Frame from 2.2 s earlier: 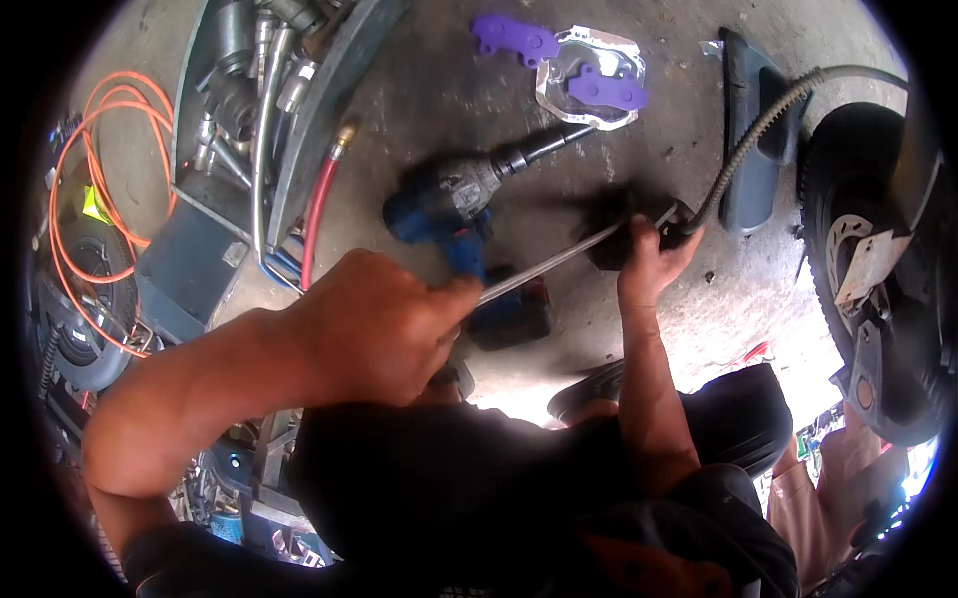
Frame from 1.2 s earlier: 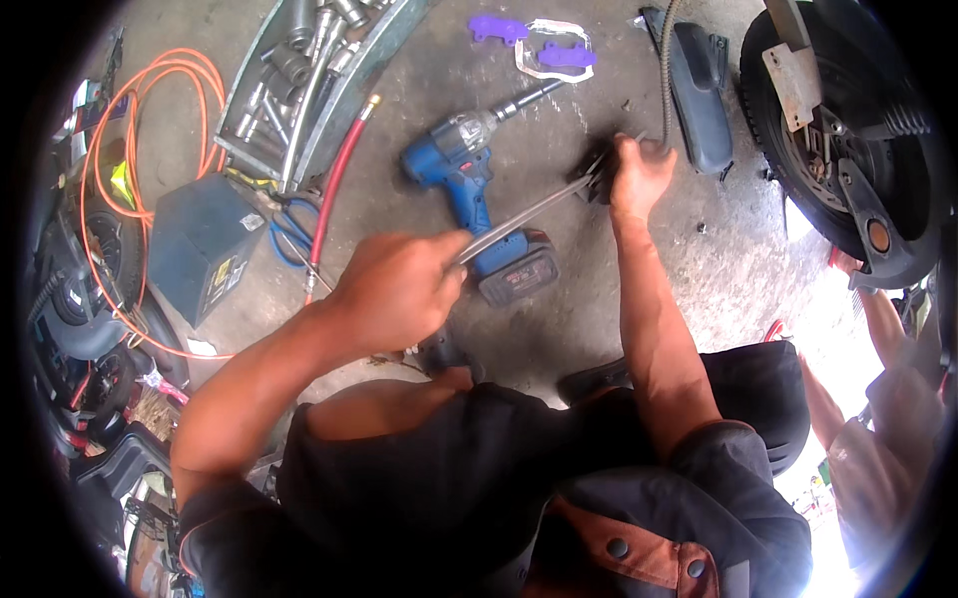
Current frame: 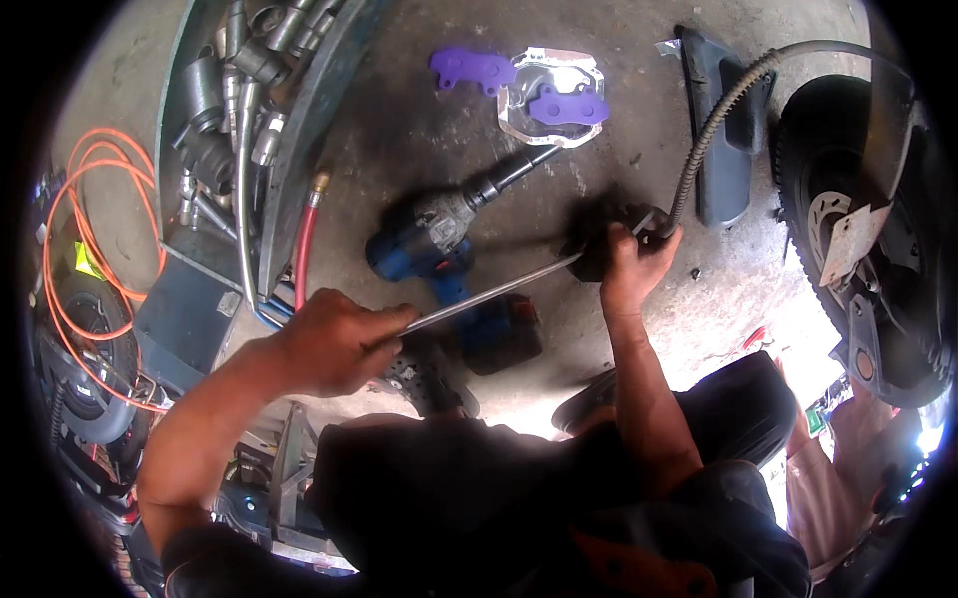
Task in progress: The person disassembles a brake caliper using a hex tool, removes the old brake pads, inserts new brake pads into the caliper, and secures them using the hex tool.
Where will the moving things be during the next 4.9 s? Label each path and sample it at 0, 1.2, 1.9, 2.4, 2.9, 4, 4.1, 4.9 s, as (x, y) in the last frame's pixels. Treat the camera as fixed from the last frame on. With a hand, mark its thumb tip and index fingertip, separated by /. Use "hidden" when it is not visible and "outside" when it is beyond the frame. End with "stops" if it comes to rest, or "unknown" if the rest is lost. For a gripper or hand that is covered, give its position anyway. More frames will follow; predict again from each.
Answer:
long steel pry bar: (482, 298) (511, 395) (515, 322) (499, 360) (172, 320) (127, 299) (127, 299) hidden
dark grey brake caliper: (621, 239) (614, 217) (619, 242) (618, 227) (600, 220) (534, 580) (534, 580) hidden
left hand: (392, 350)/(412, 315) (465, 389)/(465, 366) (442, 383)/(452, 340) (453, 378)/(458, 341) (208, 374)/(196, 332) (265, 478)/(271, 477) (301, 510)/(306, 515) (298, 553)/(301, 540)
right hand: (618, 222)/(649, 209) (616, 209)/(650, 202) (612, 225)/(640, 211) (614, 207)/(643, 199) (613, 200)/(653, 204) (566, 590)/(581, 569) outside unknown

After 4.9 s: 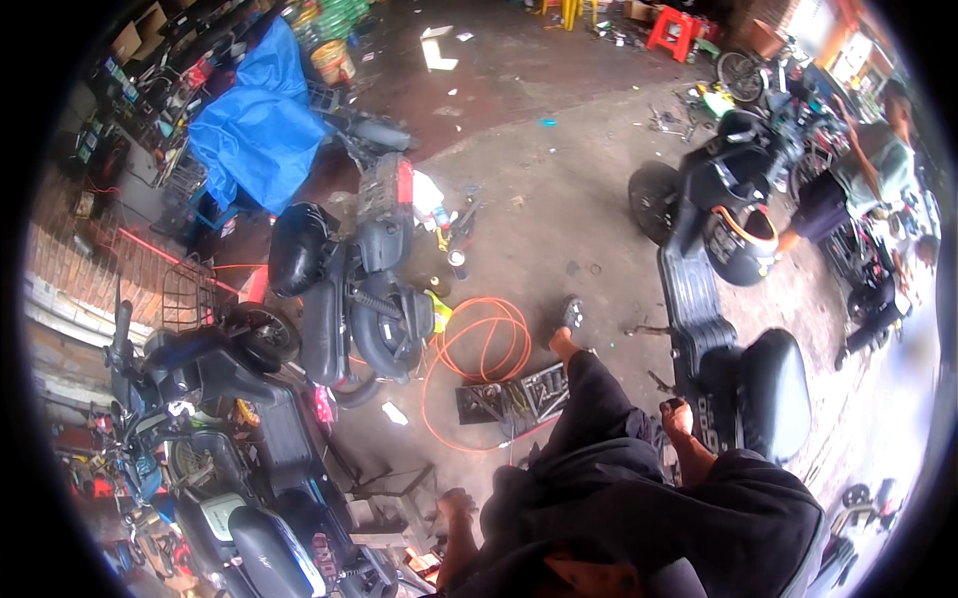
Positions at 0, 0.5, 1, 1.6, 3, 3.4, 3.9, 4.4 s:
left hand: (468, 490)/(465, 490) (468, 329)/(468, 330) (447, 322)/(446, 322) (419, 107)/(420, 110) (362, 68)/(359, 73) (371, 75)/(373, 80) (354, 71)/(354, 79) (310, 93)/(311, 102)
right hand: (663, 405)/(666, 404) (608, 228)/(610, 236) (608, 120)/(610, 120) outside outside (435, 24)/(435, 27) (363, 27)/(362, 29) (388, 47)/(387, 48)

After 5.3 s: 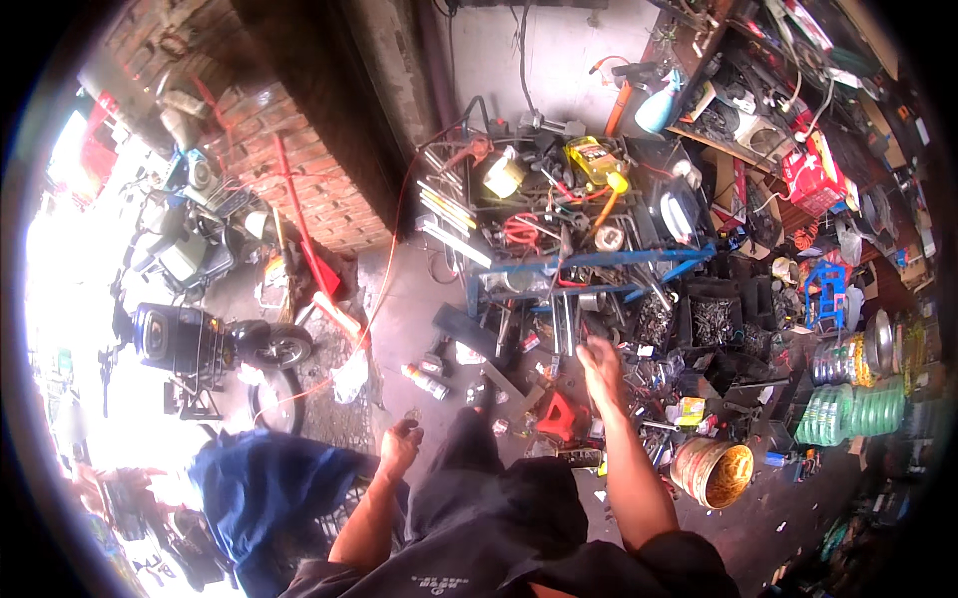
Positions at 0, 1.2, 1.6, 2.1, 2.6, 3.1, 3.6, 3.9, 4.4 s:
black T-handle hex tool: hidden (598, 237) (557, 319) (512, 537) outside outside outside outside outside
left hand: (421, 432)/(419, 425) (401, 402)/(403, 399) (450, 424)/(446, 416) (513, 552)/(510, 534) outside outside outside outside outside
right hand: (581, 348)/(590, 341) (574, 237)/(582, 251) (558, 319)/(555, 322) (522, 531)/(517, 528) outside outside outside outside outside

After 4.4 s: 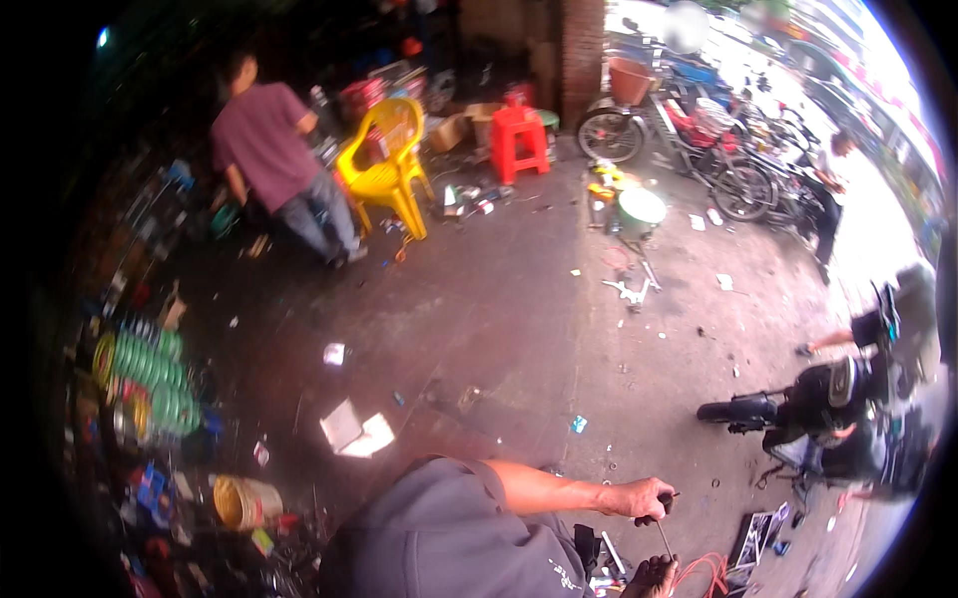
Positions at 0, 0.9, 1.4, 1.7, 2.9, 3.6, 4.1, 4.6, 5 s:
black T-handle hex tool: (660, 522) (612, 496) (524, 448) (537, 442) (573, 425) (698, 421) (744, 444) (773, 461) (793, 472)
left hand: (662, 515)/(665, 511) (599, 500)/(599, 497) (519, 445)/(517, 442) (348, 402)/(349, 403) (572, 438)/(574, 430) (691, 430)/(692, 423) (741, 452)/(741, 447) (733, 471)/(728, 464) (791, 482)/(790, 478)
right hand: (678, 563)/(669, 553) (669, 503)/(667, 494) (633, 474)/(629, 477) (646, 504)/(642, 510) outside (607, 594)/(603, 594) outside (785, 581)/(780, 584) (793, 549)/(792, 548)

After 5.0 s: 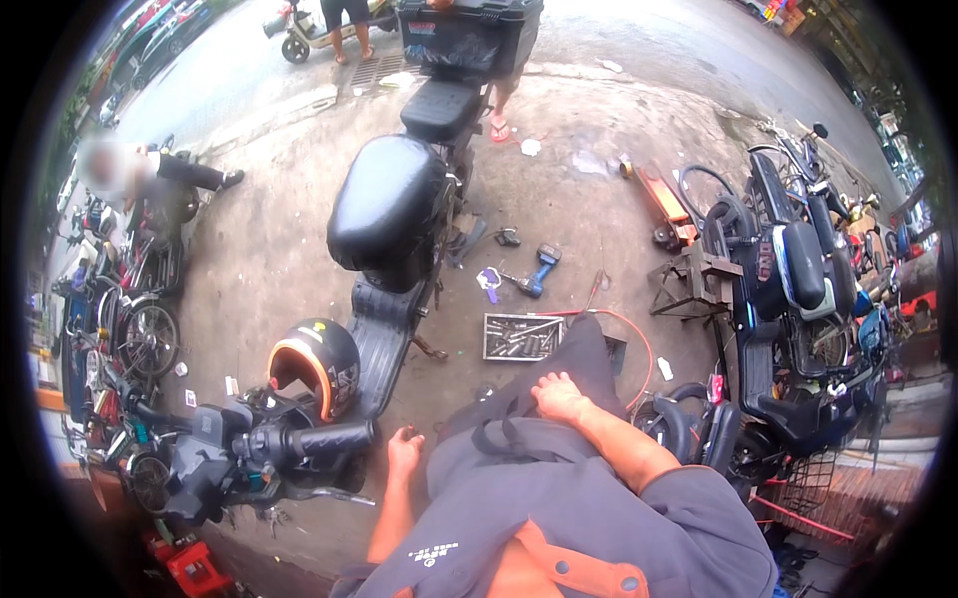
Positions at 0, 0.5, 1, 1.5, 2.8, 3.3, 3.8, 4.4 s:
black T-handle hex tool: (407, 434) (467, 369) (550, 214) hidden (608, 213) (531, 263) (526, 262) (515, 239)
left hand: (422, 437)/(417, 430) (479, 369)/(468, 366) (568, 214)/(556, 212) (574, 166)/(562, 160) (611, 206)/(602, 210) (533, 255)/(530, 264) (522, 266)/(517, 270) (517, 233)/(510, 241)
right hand: (542, 405)/(540, 395) (572, 320)/(575, 325) (637, 227)/(638, 235) (623, 159)/(625, 167) (566, 169)/(556, 173) (512, 234)/(506, 243) (508, 239)/(493, 251) (477, 223)/(482, 243)

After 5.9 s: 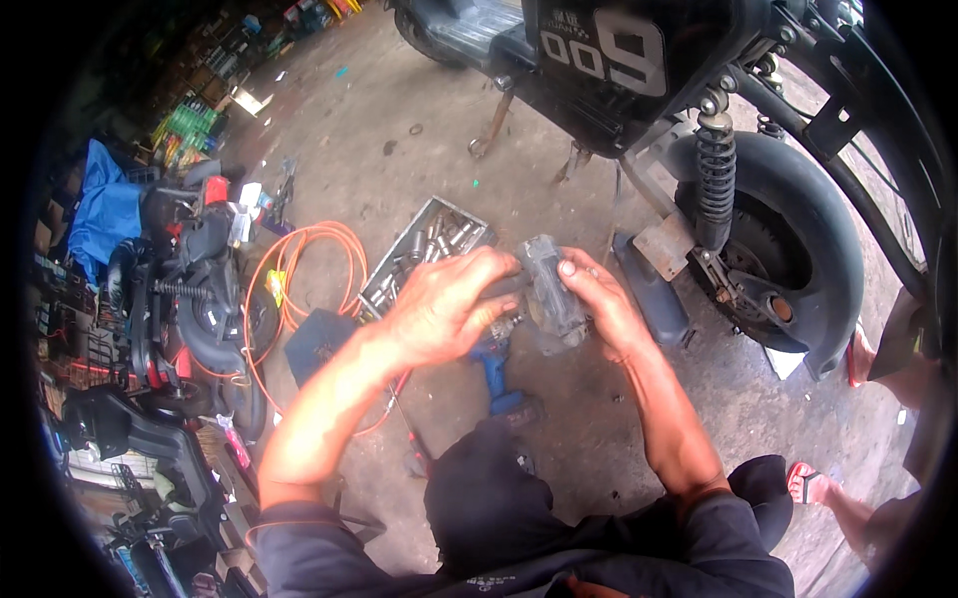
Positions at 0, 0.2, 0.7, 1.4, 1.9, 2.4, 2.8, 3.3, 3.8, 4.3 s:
dark grey brake caliper: (551, 293) (557, 308) (573, 301) (563, 311) (559, 273) (546, 303) (565, 296) (575, 298) (566, 305) (558, 307)
black T-handle hex tool: (501, 287) (510, 310) (531, 302) (502, 327) (510, 303) (492, 315) (507, 311) (526, 297) (509, 307) (504, 317)
left hand: (515, 303)/(516, 265) (531, 328)/(526, 291) (550, 323)/(540, 287) (484, 324)/(483, 326) (528, 329)/(549, 361) (464, 237)/(477, 239) (583, 405)/(603, 360) (520, 362)/(544, 377) (475, 298)/(492, 308) (489, 245)/(505, 248)
right hand: (573, 259)/(548, 254) (566, 269)/(544, 270) (589, 256)/(564, 266) (572, 271)/(559, 274) (575, 245)/(578, 242) (556, 273)/(559, 269) (579, 269)/(581, 271) (591, 264)/(592, 266) (585, 271)/(582, 276) (574, 275)/(576, 273)

